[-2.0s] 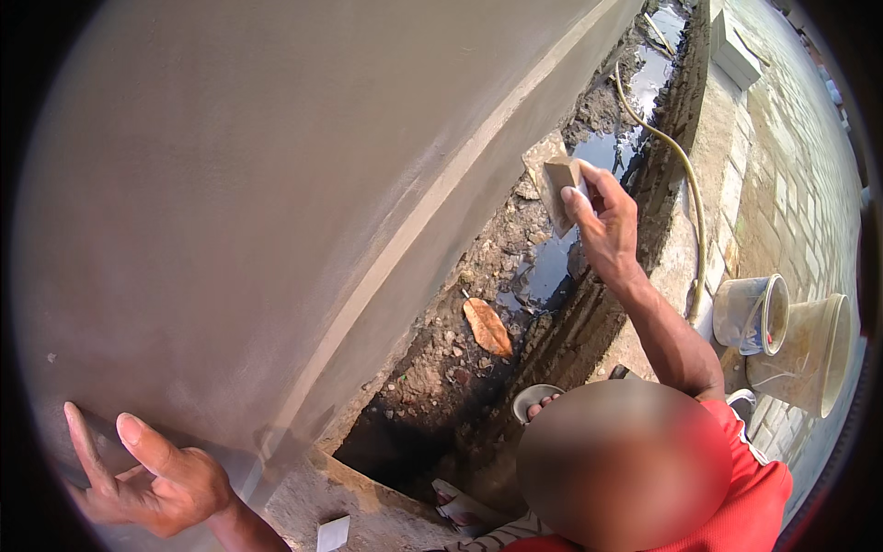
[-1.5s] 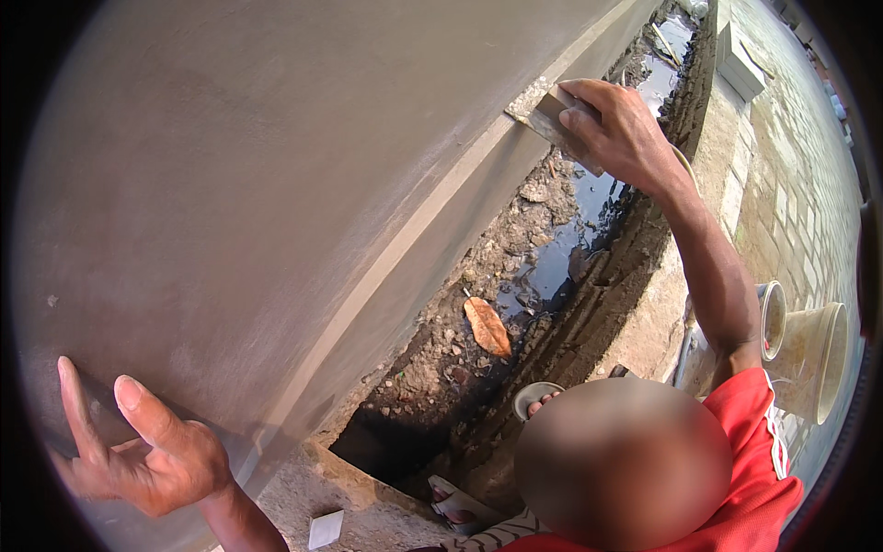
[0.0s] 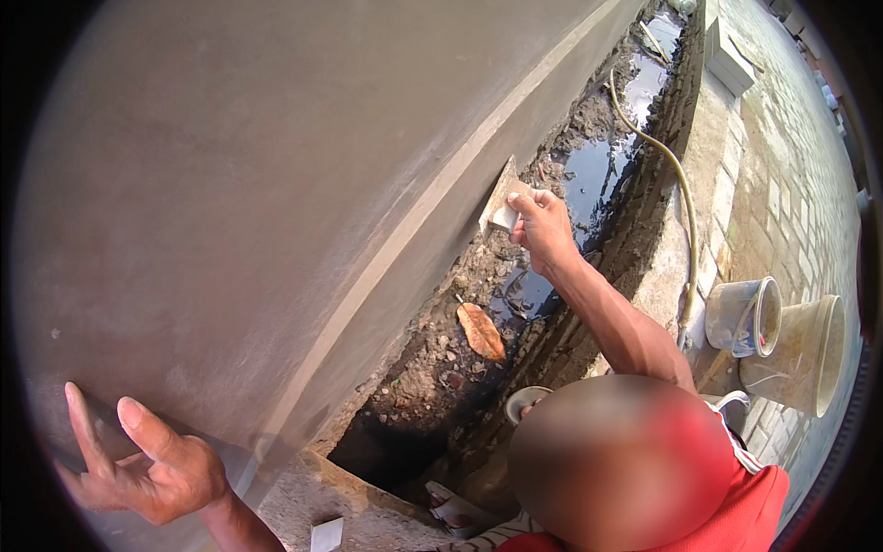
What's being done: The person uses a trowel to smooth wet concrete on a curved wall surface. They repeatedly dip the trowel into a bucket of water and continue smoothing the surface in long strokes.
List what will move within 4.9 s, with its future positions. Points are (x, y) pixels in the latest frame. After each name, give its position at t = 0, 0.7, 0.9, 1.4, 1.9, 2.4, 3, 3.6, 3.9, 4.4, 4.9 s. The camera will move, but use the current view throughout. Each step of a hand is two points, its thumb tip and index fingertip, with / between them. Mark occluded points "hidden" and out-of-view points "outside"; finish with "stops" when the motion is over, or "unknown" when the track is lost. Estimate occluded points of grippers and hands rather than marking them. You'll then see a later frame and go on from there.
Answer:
small metal trowel with wooden block handle: (506, 197) (555, 152) (542, 88) (488, 168) (456, 252) (573, 125) (492, 222) (548, 153) (482, 255) (432, 307) (427, 302)
left hand: (110, 399)/(78, 395) (105, 404)/(74, 401) (106, 404)/(75, 401) (104, 396)/(72, 393) (111, 390)/(79, 382) (112, 388)/(80, 377) (104, 390)/(80, 387) (101, 385)/(78, 385) (109, 385)/(82, 383) (136, 417)/(93, 389) (148, 443)/(111, 412)
right hand: (516, 186)/(519, 190) (560, 148)/(564, 135) (549, 100)/(556, 87) (491, 184)/(505, 161) (476, 257)/(483, 229) (578, 136)/(589, 116) (499, 220)/(511, 208) (548, 152)/(554, 150) (491, 248)/(501, 237) (440, 310)/(454, 290) (432, 310)/(447, 290)

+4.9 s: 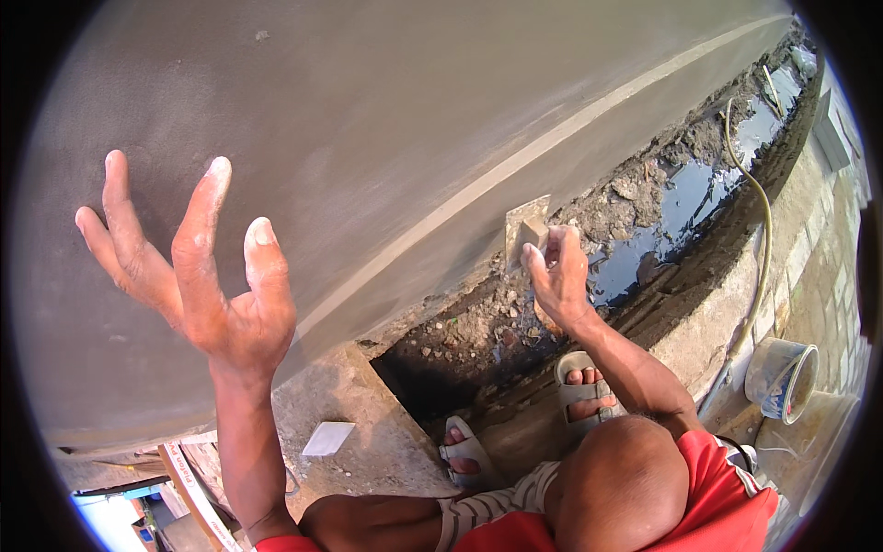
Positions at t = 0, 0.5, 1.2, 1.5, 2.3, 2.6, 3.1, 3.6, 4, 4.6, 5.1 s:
small metal trowel with wooden block handle: (528, 232) (553, 198) (523, 215) (536, 186) (463, 224) (458, 271) (482, 340) (373, 354) (308, 349) (343, 324) (393, 286)
left hand: (236, 226)/(227, 165) (230, 243)/(220, 180) (236, 235)/(225, 165) (250, 225)/(240, 155) (244, 238)/(234, 185) (185, 312)/(165, 269) (224, 421)/(207, 405) (449, 402)/(450, 380) (460, 405)/(461, 383) (477, 412)/(480, 388) (483, 422)/(488, 396)
right hand: (530, 240)/(549, 227) (547, 213)/(565, 202) (526, 227)/(543, 213) (528, 211)/(548, 197) (460, 256)/(480, 235) (458, 290)/(471, 270) (483, 347)/(489, 322) (417, 364)/(352, 345) (339, 346)/(295, 336) (376, 320)/(318, 312) (424, 277)/(373, 274)

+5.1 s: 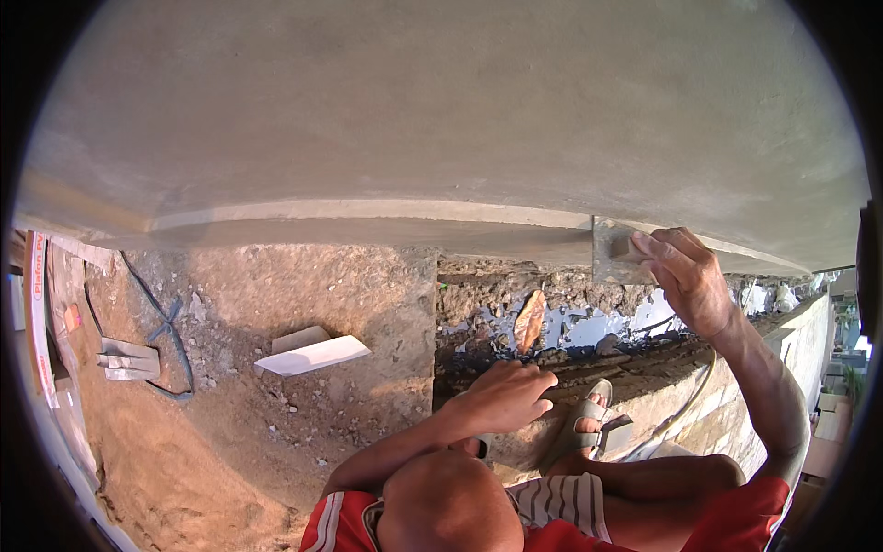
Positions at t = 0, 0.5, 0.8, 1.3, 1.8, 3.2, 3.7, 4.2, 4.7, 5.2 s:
small metal trowel with wooden block handle: (624, 250) (486, 239) (558, 240) (499, 236) (672, 257) (649, 262) (638, 256) (645, 247) (578, 270) (560, 311)
left hand: (544, 405)/(547, 381) (551, 402)/(552, 379) (546, 402)/(548, 379) (546, 404)/(549, 378) (548, 402)/(549, 379) (508, 410)/(508, 384) (500, 414)/(502, 387) (502, 413)/(501, 387) (500, 417)/(501, 389) (510, 409)/(510, 383)
right hand: (653, 264)/(639, 233) (550, 259)/(508, 221) (600, 254)/(573, 223) (550, 248)/(514, 217) (696, 270)/(688, 246) (633, 276)/(658, 267) (618, 270)/(645, 265) (622, 262)/(642, 257) (565, 283)/(598, 268) (558, 322)/(572, 303)

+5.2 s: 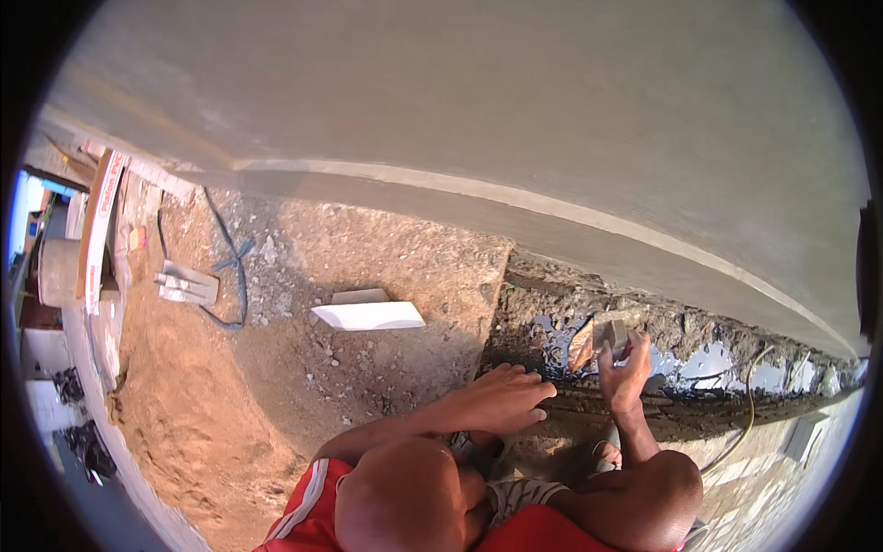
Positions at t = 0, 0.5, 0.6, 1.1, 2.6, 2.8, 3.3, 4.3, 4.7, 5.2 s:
small metal trowel with wooden block handle: (613, 335) (632, 360) (634, 357) (607, 369) (716, 503) outside (669, 537) (669, 547) (692, 535) (665, 501)
small white water bucket with blue label: (673, 533) (673, 533) (673, 533) (673, 533) (673, 533) (673, 533) (673, 533) (667, 534) (688, 521) (691, 492)
left hand: (539, 418)/(547, 394) (518, 396)/(516, 372) (430, 391)/(427, 367) (389, 469)/(381, 459) (681, 472)/(687, 467) (661, 484)/(670, 480) (577, 477)/(583, 465) (554, 492)/(566, 478) (550, 506)/(562, 491) (517, 505)/(532, 492)
right hand: (608, 347)/(626, 331) (647, 375)/(641, 353) (649, 370)/(642, 349) (633, 378)/(621, 361) (724, 508)/(731, 487) outside (671, 539)/(668, 536) (674, 548)/(671, 545) (693, 541)/(696, 533) (663, 514)/(673, 506)

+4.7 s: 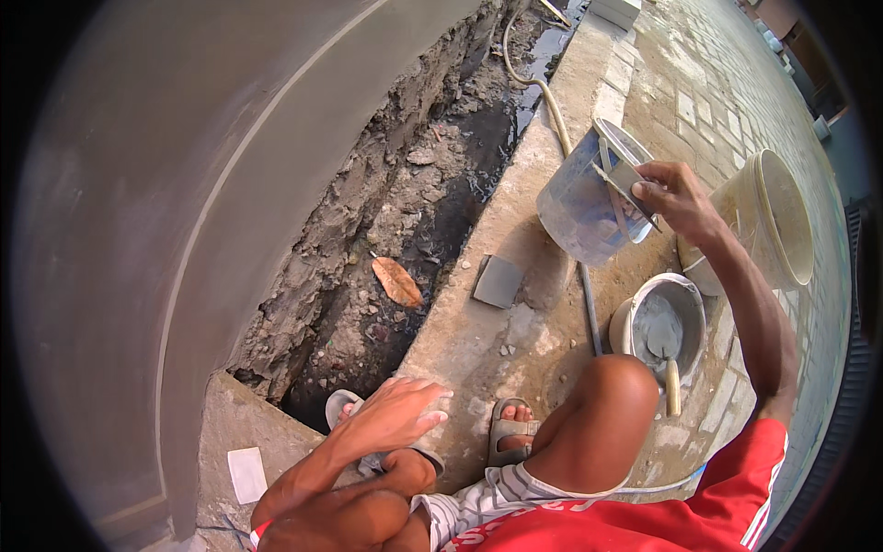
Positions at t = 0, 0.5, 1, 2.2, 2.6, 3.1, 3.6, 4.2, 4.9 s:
small metal trowel with wooden block handle: (625, 188) (537, 242) (559, 172) (576, 146) (482, 183) (331, 255) (219, 323) (214, 361) (189, 365)
small white water bucket with blue label: (597, 196) (542, 196) (533, 212) stops
left hand: (441, 419)/(443, 394) (431, 448)/(436, 423) (454, 454)/(453, 429) (462, 474)/(466, 456) (454, 487)/(452, 462) (410, 494)/(419, 482) (392, 497)/(403, 474) unknown
right hand: (634, 188)/(628, 180) (558, 247)/(556, 227) (584, 184)/(579, 167) (590, 156)/(575, 137) (582, 109)/(571, 90) (546, 137)/(538, 105) (218, 337)/(224, 317) (211, 364)/(219, 348) (185, 373)/(194, 358)

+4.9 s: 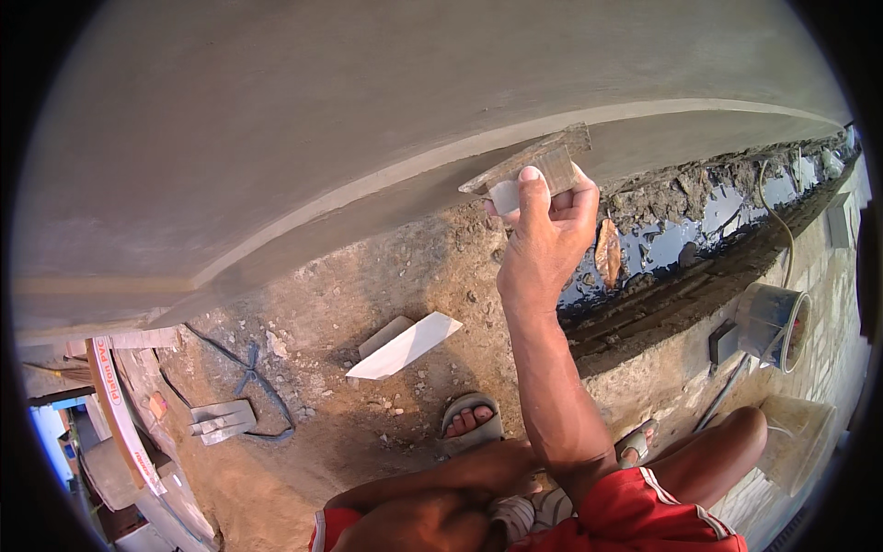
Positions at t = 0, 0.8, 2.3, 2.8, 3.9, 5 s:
small metal trowel with wooden block handle: (531, 170) (459, 215) (441, 180) (665, 125) (604, 176) (732, 143)
right hand: (523, 174)/(537, 168) (457, 205)/(471, 207) (481, 171)/(452, 152) (689, 124)/(668, 100) (602, 183)/(617, 175) (741, 156)/(752, 134)

